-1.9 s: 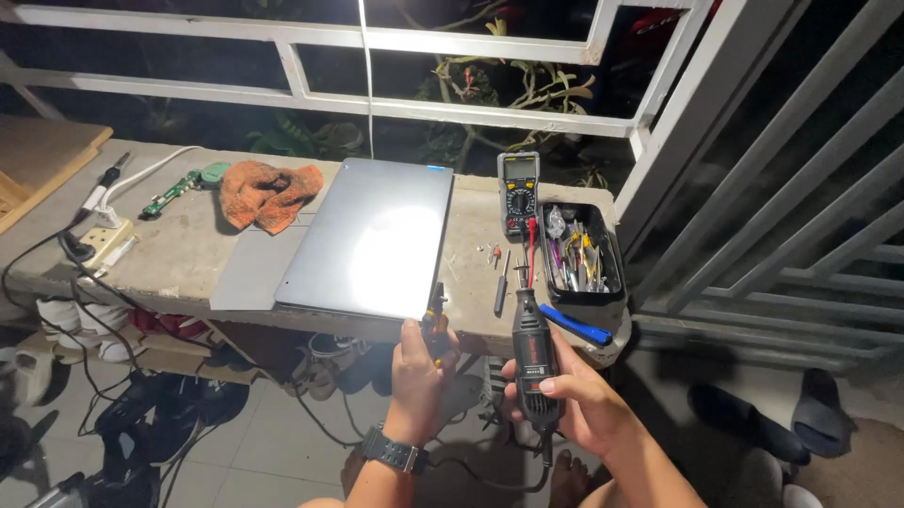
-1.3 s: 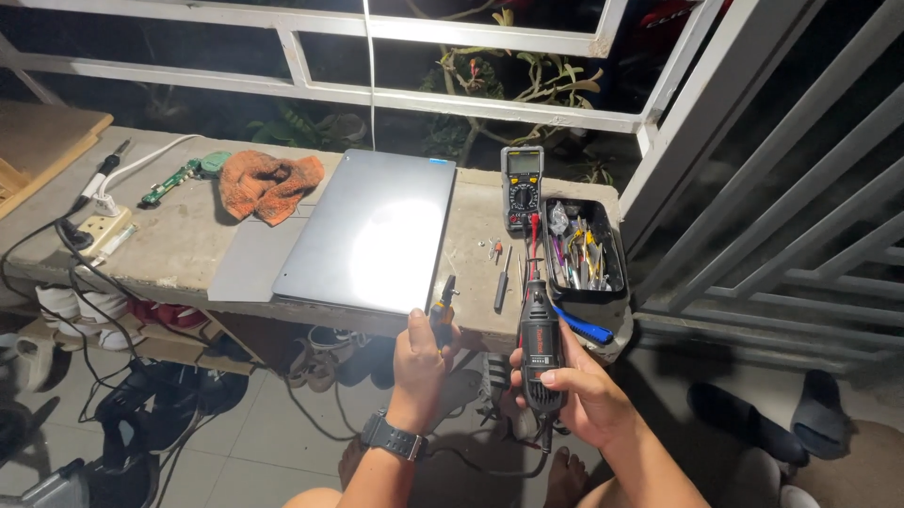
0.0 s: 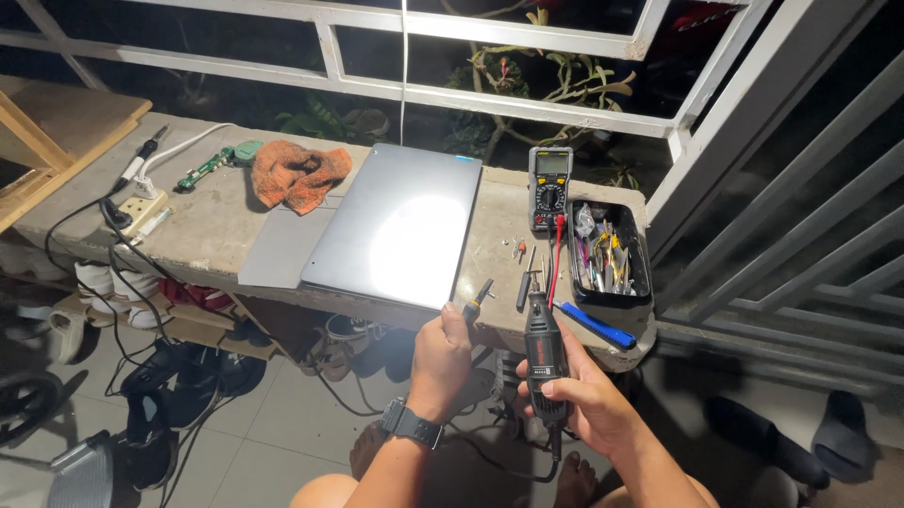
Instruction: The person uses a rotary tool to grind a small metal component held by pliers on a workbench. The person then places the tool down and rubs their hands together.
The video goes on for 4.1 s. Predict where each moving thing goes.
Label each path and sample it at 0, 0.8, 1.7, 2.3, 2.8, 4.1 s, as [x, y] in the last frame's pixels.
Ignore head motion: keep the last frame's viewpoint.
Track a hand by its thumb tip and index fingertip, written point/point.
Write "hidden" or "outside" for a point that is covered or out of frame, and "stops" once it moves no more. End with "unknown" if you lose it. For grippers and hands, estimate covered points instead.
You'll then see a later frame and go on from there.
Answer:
black rotary tool: [545, 361] [544, 357] [549, 355] [567, 348] [612, 366] [564, 361]
yellow and grey pliers: [470, 310] [467, 309] [450, 298] [494, 292] [488, 295] [458, 321]
left hand: [449, 304]/[457, 351] [446, 301]/[465, 347] [427, 295]/[439, 342] [474, 278]/[483, 269] [488, 324]/[489, 308] [436, 313]/[476, 340]
right hand: [541, 389]/[543, 315] [542, 386]/[543, 313] [545, 382]/[548, 311] [566, 380]/[560, 315] [614, 399]/[602, 331] [558, 386]/[556, 317]

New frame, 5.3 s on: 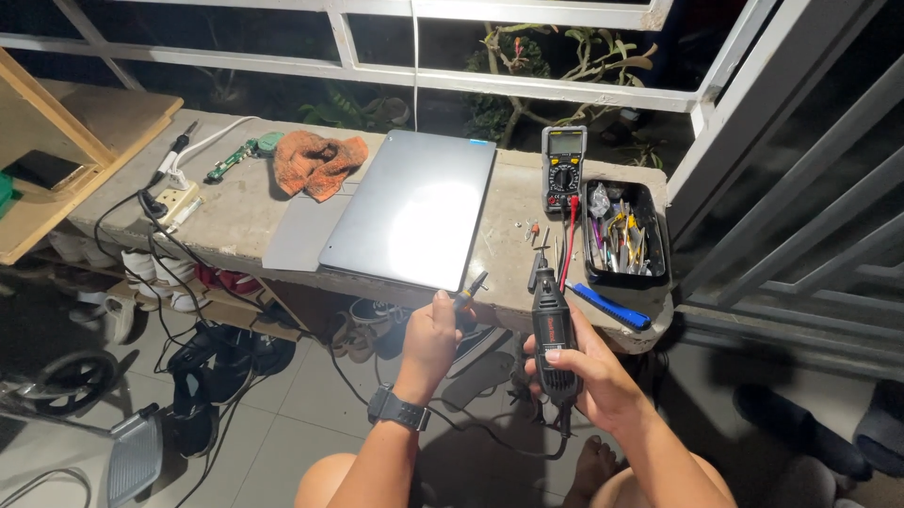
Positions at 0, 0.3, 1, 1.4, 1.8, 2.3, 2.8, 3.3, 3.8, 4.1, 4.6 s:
black rotary tool: [552, 336] [552, 337] [583, 336] [588, 336] [591, 334] [606, 334] [591, 333] [585, 333] [583, 336] [586, 333] [579, 341]
yellow and grey pliers: [465, 302] [469, 303] [506, 314] [515, 316] [521, 316] [526, 327] [509, 309] [514, 325] [504, 301] [505, 305] [493, 299]
left hand: [441, 292]/[476, 325] [448, 294]/[474, 326] [486, 303]/[490, 343] [497, 307]/[518, 334] [502, 306]/[519, 333] [513, 332]/[523, 343] [478, 289]/[532, 328] [534, 324]/[537, 352] [473, 289]/[532, 314] [492, 290]/[525, 314] [481, 281]/[512, 313]
right hand: [547, 353]/[543, 298] [545, 354]/[542, 300] [552, 337]/[560, 326] [554, 344]/[557, 308] [561, 342]/[556, 315] [576, 342]/[580, 308] [556, 341]/[566, 318] [554, 342]/[562, 320] [550, 345]/[562, 327] [555, 340]/[563, 324] [550, 351]/[557, 326]

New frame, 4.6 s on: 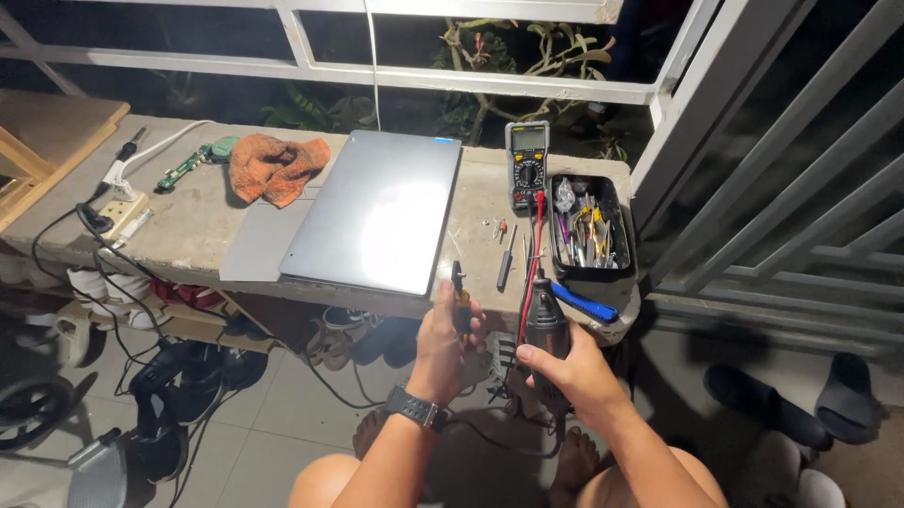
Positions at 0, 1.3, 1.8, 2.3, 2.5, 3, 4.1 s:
black rotary tool: [547, 336] [541, 336] [544, 333] [583, 326] [604, 329] [599, 330] [555, 318]
yellow and grey pliers: [459, 299] [463, 308] [479, 320] [515, 310] [534, 306] [505, 297] [488, 298]
left hand: [445, 281]/[479, 312] [500, 322]/[479, 334] [514, 332]/[513, 335] [554, 323]/[552, 328] [577, 317]/[573, 330] [541, 309]/[534, 323] [508, 332]/[515, 315]
right hand: [518, 348]/[525, 323] [514, 348]/[523, 327] [524, 332]/[526, 327] [569, 315]/[541, 310] [586, 314]/[583, 302] [590, 325]/[609, 288] [553, 361]/[541, 306]

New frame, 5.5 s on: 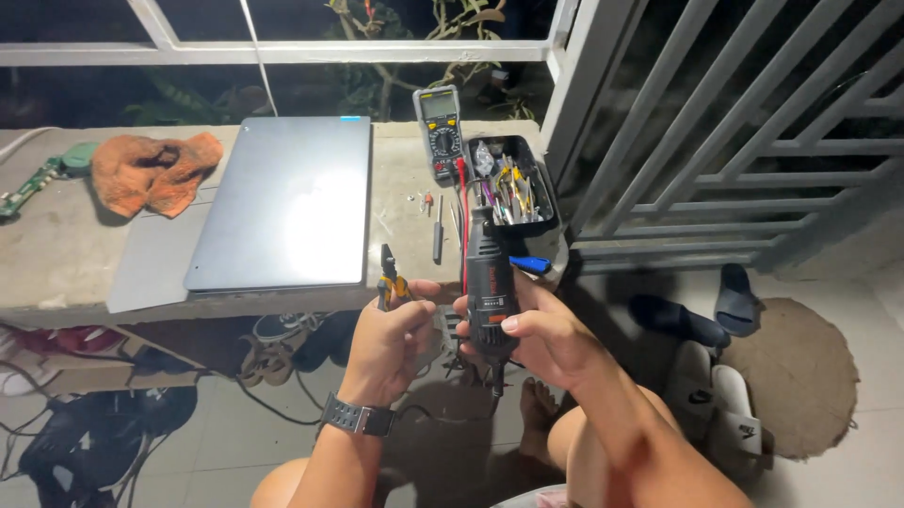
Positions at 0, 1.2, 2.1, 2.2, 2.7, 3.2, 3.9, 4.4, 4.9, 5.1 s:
black rotary tool: [489, 289] [450, 295] [476, 289] [475, 291] [474, 282] [465, 291] [471, 296] [472, 293] [475, 291] [467, 292]
yellow and grey pliers: [391, 284] [385, 288] [358, 277] [360, 276] [397, 292] [415, 290] [390, 282] [384, 280] [387, 281] [377, 278]
left hand: [438, 306]/[437, 288] [395, 305]/[402, 296] [396, 306]/[401, 284] [389, 291]/[400, 283] [397, 277]/[414, 301] [419, 278]/[438, 306] [409, 280]/[412, 293] [414, 285]/[402, 305] [402, 291]/[395, 306] [392, 291]/[387, 305]
right hand: [504, 330]/[474, 284] [448, 335]/[443, 278] [476, 312]/[466, 291] [473, 315]/[463, 292] [437, 316]/[454, 290] [421, 323]/[447, 292] [427, 351]/[439, 290] [441, 341]/[449, 294] [479, 310]/[460, 296] [485, 321]/[453, 288]

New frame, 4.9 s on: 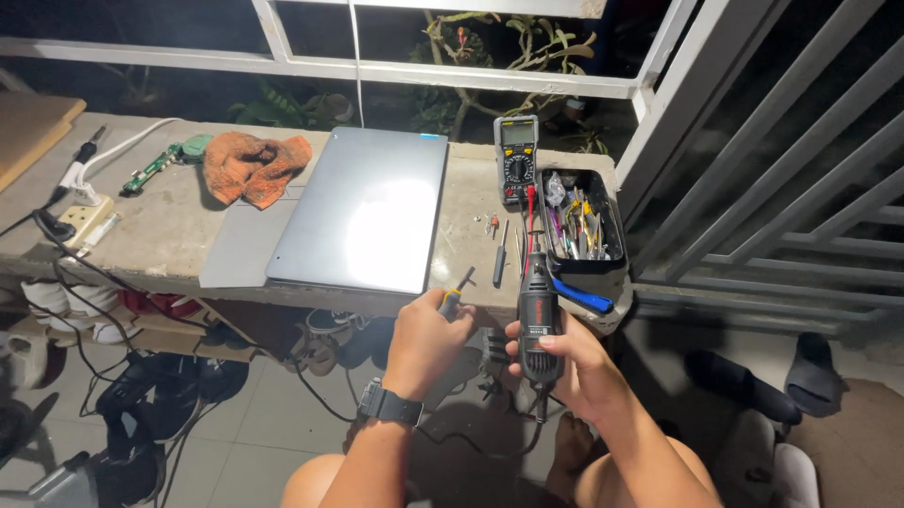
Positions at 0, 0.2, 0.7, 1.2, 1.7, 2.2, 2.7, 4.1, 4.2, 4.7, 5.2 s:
black rotary tool: [538, 322] [530, 321] [531, 322] [526, 335] [519, 342] [524, 336] [557, 318] [558, 336] [547, 332] [528, 334] [529, 335]
yellow and grey pliers: [452, 298] [443, 294] [451, 299] [446, 300] [448, 306] [443, 299] [488, 272] [487, 264] [475, 273] [424, 281] [418, 275]
left hand: [465, 310]/[456, 323] [456, 309]/[448, 322] [462, 315]/[453, 324] [457, 313]/[448, 324] [456, 323]/[444, 338] [453, 317]/[445, 328] [490, 292]/[482, 297] [487, 281]/[472, 295] [480, 288]/[452, 300] [407, 273]/[399, 317] [407, 267]/[399, 311]
right hand: [540, 341]/[521, 324] [546, 354]/[515, 315] [533, 357]/[515, 322] [523, 373]/[510, 334] [521, 373]/[506, 340] [523, 368]/[511, 339] [547, 351]/[543, 316] [555, 377]/[540, 344] [547, 376]/[535, 342] [529, 362]/[513, 334] [529, 367]/[512, 340]

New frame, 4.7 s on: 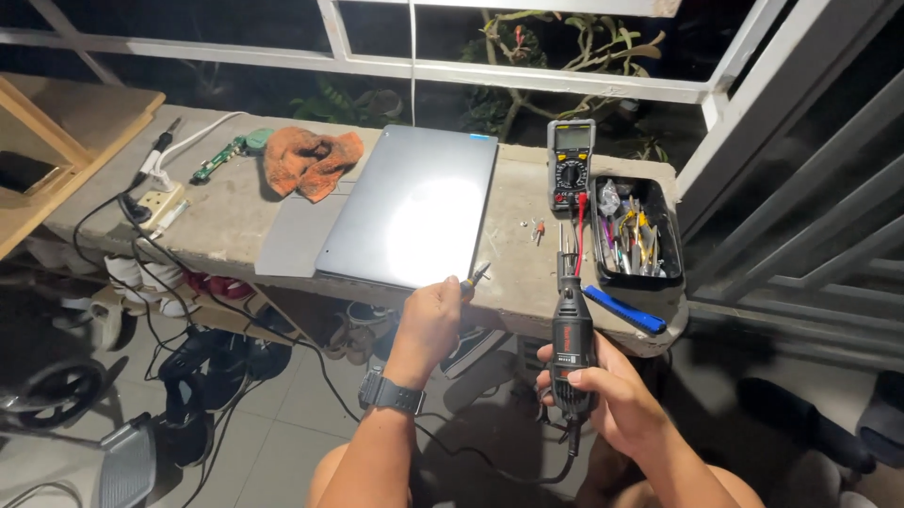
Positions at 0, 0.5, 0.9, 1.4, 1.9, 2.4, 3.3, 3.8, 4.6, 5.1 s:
black rotary tool: [571, 349] [572, 350] [561, 360] [564, 358] [573, 344] [564, 351] [562, 350] [552, 342] [552, 336] [570, 346]
yellow and grey pliers: [468, 286] [462, 280] [471, 288] [468, 284] [470, 281] [490, 285] [502, 302] [457, 298] [447, 294] [491, 298]
left hand: [451, 277]/[441, 321] [452, 271]/[441, 314] [454, 270]/[446, 320] [457, 267]/[444, 315] [459, 264]/[445, 311] [475, 269]/[478, 317] [490, 292]/[514, 320] [441, 287]/[439, 331] [433, 282]/[427, 329] [479, 285]/[456, 315]
right hand: [570, 378]/[554, 347] [570, 383]/[553, 352] [552, 390]/[546, 364] [556, 377]/[550, 341] [585, 366]/[554, 335] [564, 380]/[548, 350] [553, 376]/[545, 341] [541, 369]/[536, 340] [540, 362]/[538, 332] [560, 353]/[548, 346]

